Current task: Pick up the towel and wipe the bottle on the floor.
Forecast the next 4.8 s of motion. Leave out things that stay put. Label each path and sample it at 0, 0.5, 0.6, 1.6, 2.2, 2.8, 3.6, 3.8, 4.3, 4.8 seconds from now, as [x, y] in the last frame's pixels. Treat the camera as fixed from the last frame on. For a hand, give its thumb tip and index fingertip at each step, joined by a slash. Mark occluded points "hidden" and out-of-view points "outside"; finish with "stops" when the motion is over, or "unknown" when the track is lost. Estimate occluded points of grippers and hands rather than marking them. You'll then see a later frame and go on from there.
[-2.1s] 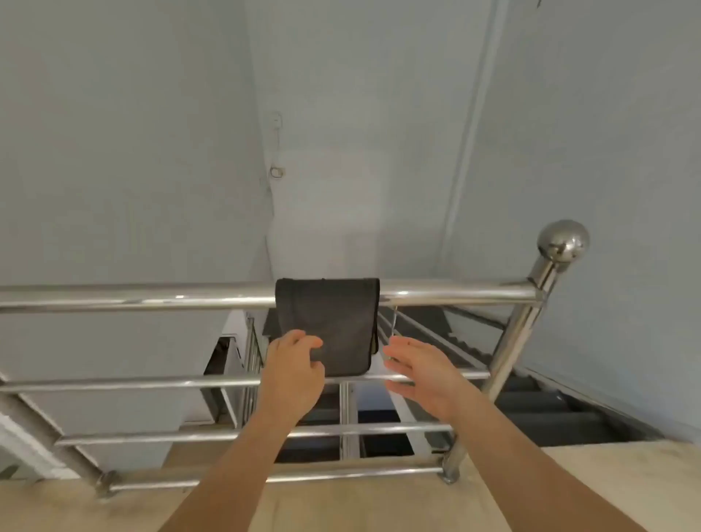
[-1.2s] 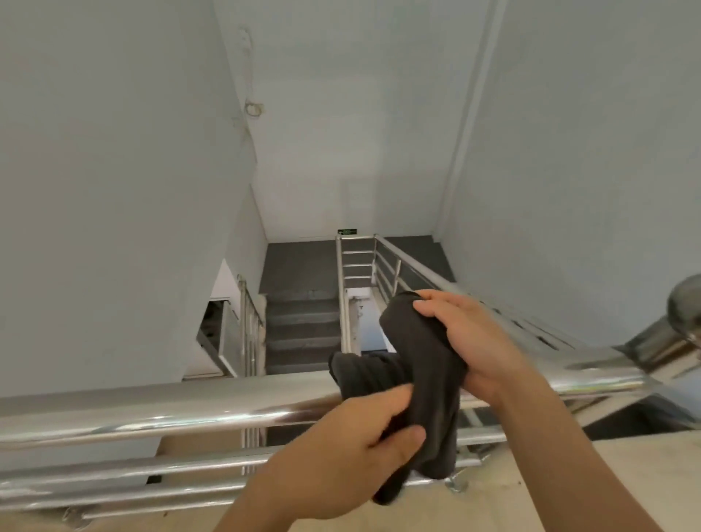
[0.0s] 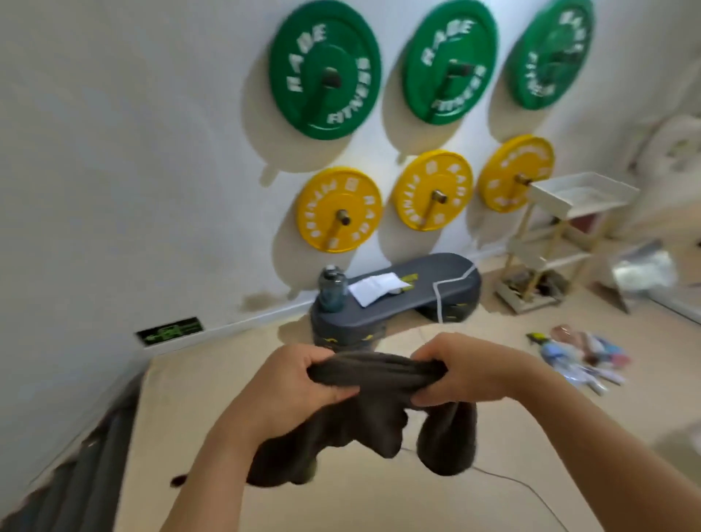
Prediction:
dark grey and green towel: [372, 406] [475, 274] [473, 269] [619, 226] [627, 190] [677, 212] [630, 298] [626, 307] [666, 311] outside
left hand: [361, 391]/[364, 381] [453, 236]/[466, 235] [467, 241]/[470, 234] [596, 210]/[603, 215] [613, 184]/[607, 177] [640, 217]/[641, 216] [598, 277]/[600, 283] [591, 285]/[594, 293] [649, 286]/[641, 300] [691, 302]/[688, 304]
right hand: [415, 399]/[420, 395] [531, 321]/[522, 323] [504, 297]/[490, 312] [659, 233]/[649, 235] [650, 198]/[650, 191] [689, 213]/[673, 210] [630, 292]/[606, 294] [623, 295]/[609, 302] [656, 294]/[649, 293] [687, 281]/[677, 286]

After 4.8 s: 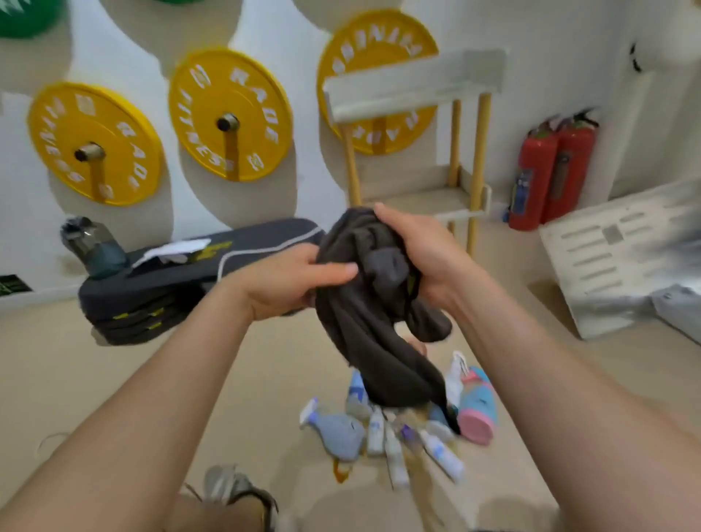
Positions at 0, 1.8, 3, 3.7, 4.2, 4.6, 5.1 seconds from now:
dark grey and green towel: [378, 307] [412, 425] [404, 347] [384, 333] [387, 344] [374, 335] [397, 335]
clear spray bottle with blue label and yellow-green trigger: [357, 393] [364, 380] [396, 278] [385, 277] [377, 278] [398, 264] [392, 268]
left hand: [356, 272]/[364, 279] [373, 392]/[356, 393] [403, 304]/[402, 294] [360, 283]/[361, 282] [383, 287]/[392, 305] [378, 270]/[397, 296] [398, 321]/[376, 266]
right hand: [377, 210]/[362, 228] [414, 412]/[413, 385] [393, 313]/[397, 292] [379, 314]/[391, 286] [380, 284]/[406, 295] [397, 255]/[388, 272] [409, 229]/[398, 246]

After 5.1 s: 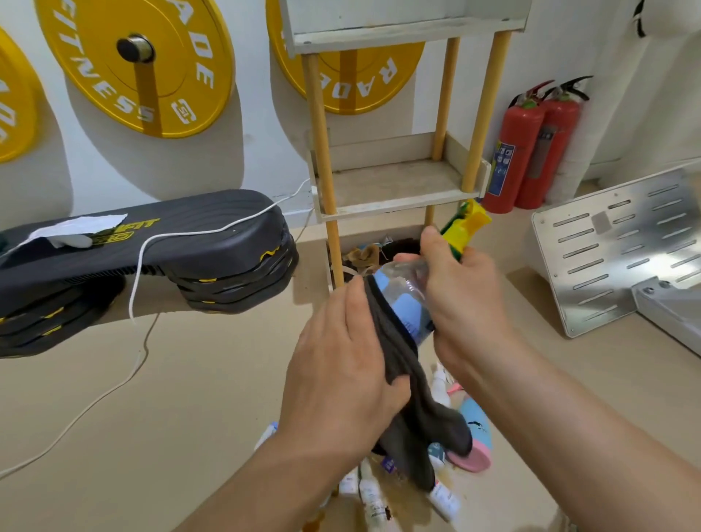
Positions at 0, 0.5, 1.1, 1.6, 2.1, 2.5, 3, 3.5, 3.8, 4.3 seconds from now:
dark grey and green towel: [411, 400] [384, 417] [283, 370] [428, 397] [348, 480] [376, 338] [351, 468] [389, 352] [353, 440] [413, 340]
clear spray bottle with blue label and yellow-green trigger: [407, 296] [398, 298] [442, 321] [440, 303] [397, 359] [465, 286] [389, 385] [424, 312] [356, 304] [334, 312]
left hand: [410, 374]/[370, 282] [380, 374]/[412, 346] [304, 302]/[314, 307] [421, 371]/[425, 315] [374, 280]/[416, 295] [455, 400]/[441, 319] [384, 401]/[418, 351] [433, 407]/[382, 275] [373, 349]/[376, 297] [333, 349]/[360, 309]
right hand: [426, 225]/[409, 253] [395, 222]/[385, 255] [469, 214]/[451, 238] [455, 247]/[438, 270] [408, 219]/[394, 262] [457, 259]/[437, 295] [382, 244]/[373, 290] [422, 241]/[399, 278] [399, 262]/[355, 288] [421, 271]/[413, 278]

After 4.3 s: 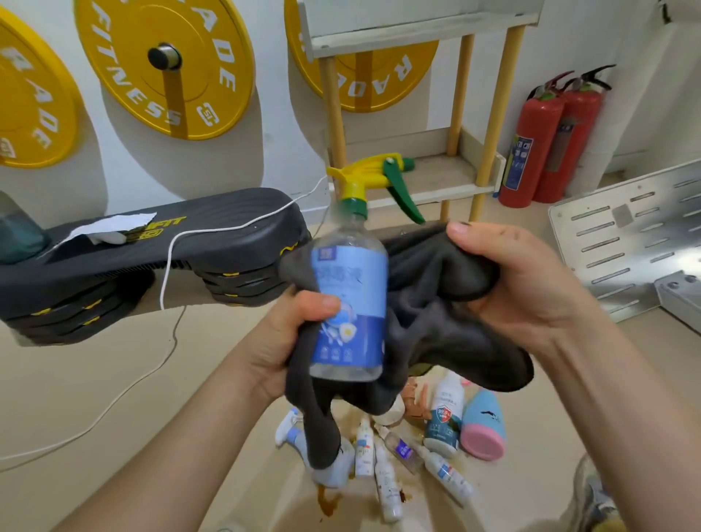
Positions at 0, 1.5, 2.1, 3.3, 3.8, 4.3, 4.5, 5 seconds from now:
dark grey and green towel: [422, 318] [360, 362] [315, 369] [305, 385] [350, 350] [376, 346] [357, 358] [335, 360]
clear spray bottle with blue label and yellow-green trigger: [350, 294] [374, 265] [352, 299] [340, 280] [347, 247] [373, 215] [328, 244] [297, 241]
left hand: [350, 322]/[375, 294] [342, 238]/[344, 228] [330, 225]/[341, 236] [320, 228]/[341, 236] [362, 267]/[329, 221] [381, 263]/[345, 208] [345, 233]/[333, 212] [305, 214]/[293, 179]
right hand: [428, 255]/[422, 263] [365, 284]/[385, 221] [338, 336]/[364, 256] [309, 341]/[353, 259] [346, 318]/[348, 259] [384, 251]/[370, 238] [335, 272]/[352, 247] [361, 264]/[366, 242]

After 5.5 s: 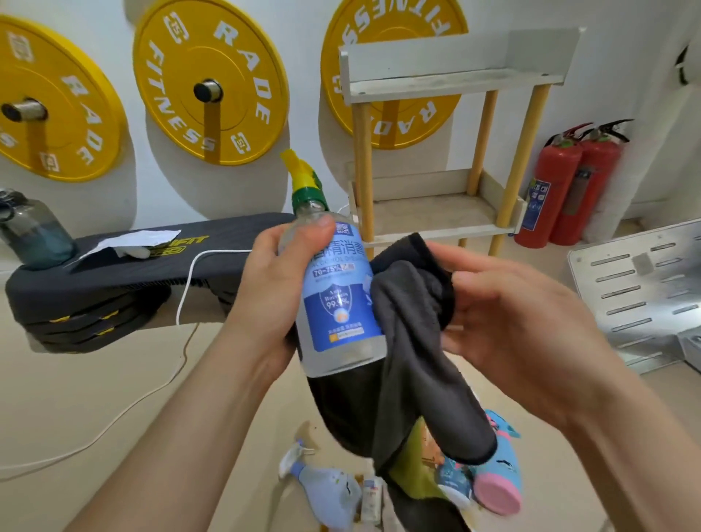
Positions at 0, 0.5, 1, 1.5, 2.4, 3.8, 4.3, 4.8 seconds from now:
dark grey and green towel: [411, 367] [386, 429] [387, 417] [409, 432] [443, 426] [405, 371] [472, 414] [493, 405]
clear spray bottle with blue label and yellow-green trigger: [332, 285] [344, 296] [338, 306] [394, 302] [428, 320] [395, 288] [421, 343] [437, 387]
left hand: [342, 220]/[325, 224] [337, 217]/[343, 225] [323, 238]/[337, 253] [415, 286]/[391, 244] [442, 315]/[414, 264] [389, 283]/[403, 279] [436, 294]/[428, 299] [462, 346]/[431, 298]
right hand: [438, 298]/[402, 252] [372, 299]/[365, 235] [364, 301]/[352, 255] [431, 251]/[382, 278] [450, 279]/[429, 308] [403, 312]/[438, 263] [460, 275]/[431, 299] [453, 261]/[426, 290]

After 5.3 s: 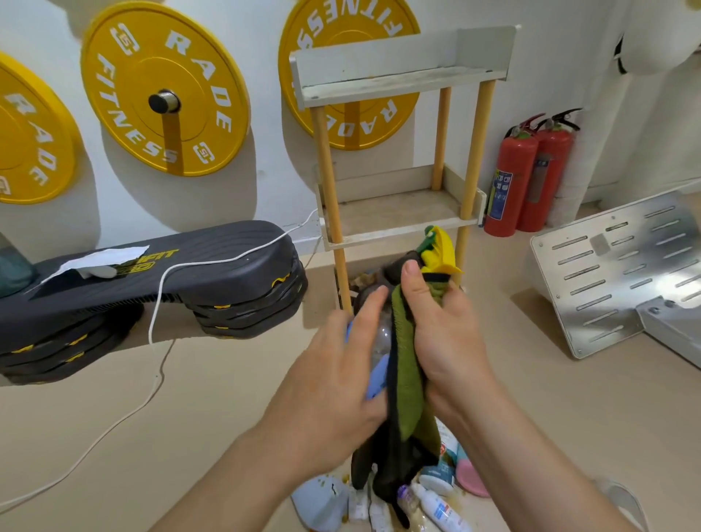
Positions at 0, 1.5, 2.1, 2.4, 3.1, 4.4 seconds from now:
dark grey and green towel: [405, 389] [454, 399] [443, 396] [410, 411] [380, 435] [418, 405]
clear spray bottle with blue label and yellow-green trigger: [381, 340] [384, 374] [357, 364] [364, 355] [351, 300] [437, 251]
left hand: [407, 385]/[390, 281] [391, 432]/[384, 327] [360, 424]/[363, 337] [389, 377]/[377, 328] [377, 295]/[358, 279] [364, 451]/[377, 433]
right hand: [404, 260]/[385, 279] [485, 238]/[451, 277] [447, 255]/[404, 267] [435, 251]/[380, 267] [389, 280]/[355, 299] [462, 277]/[414, 248]

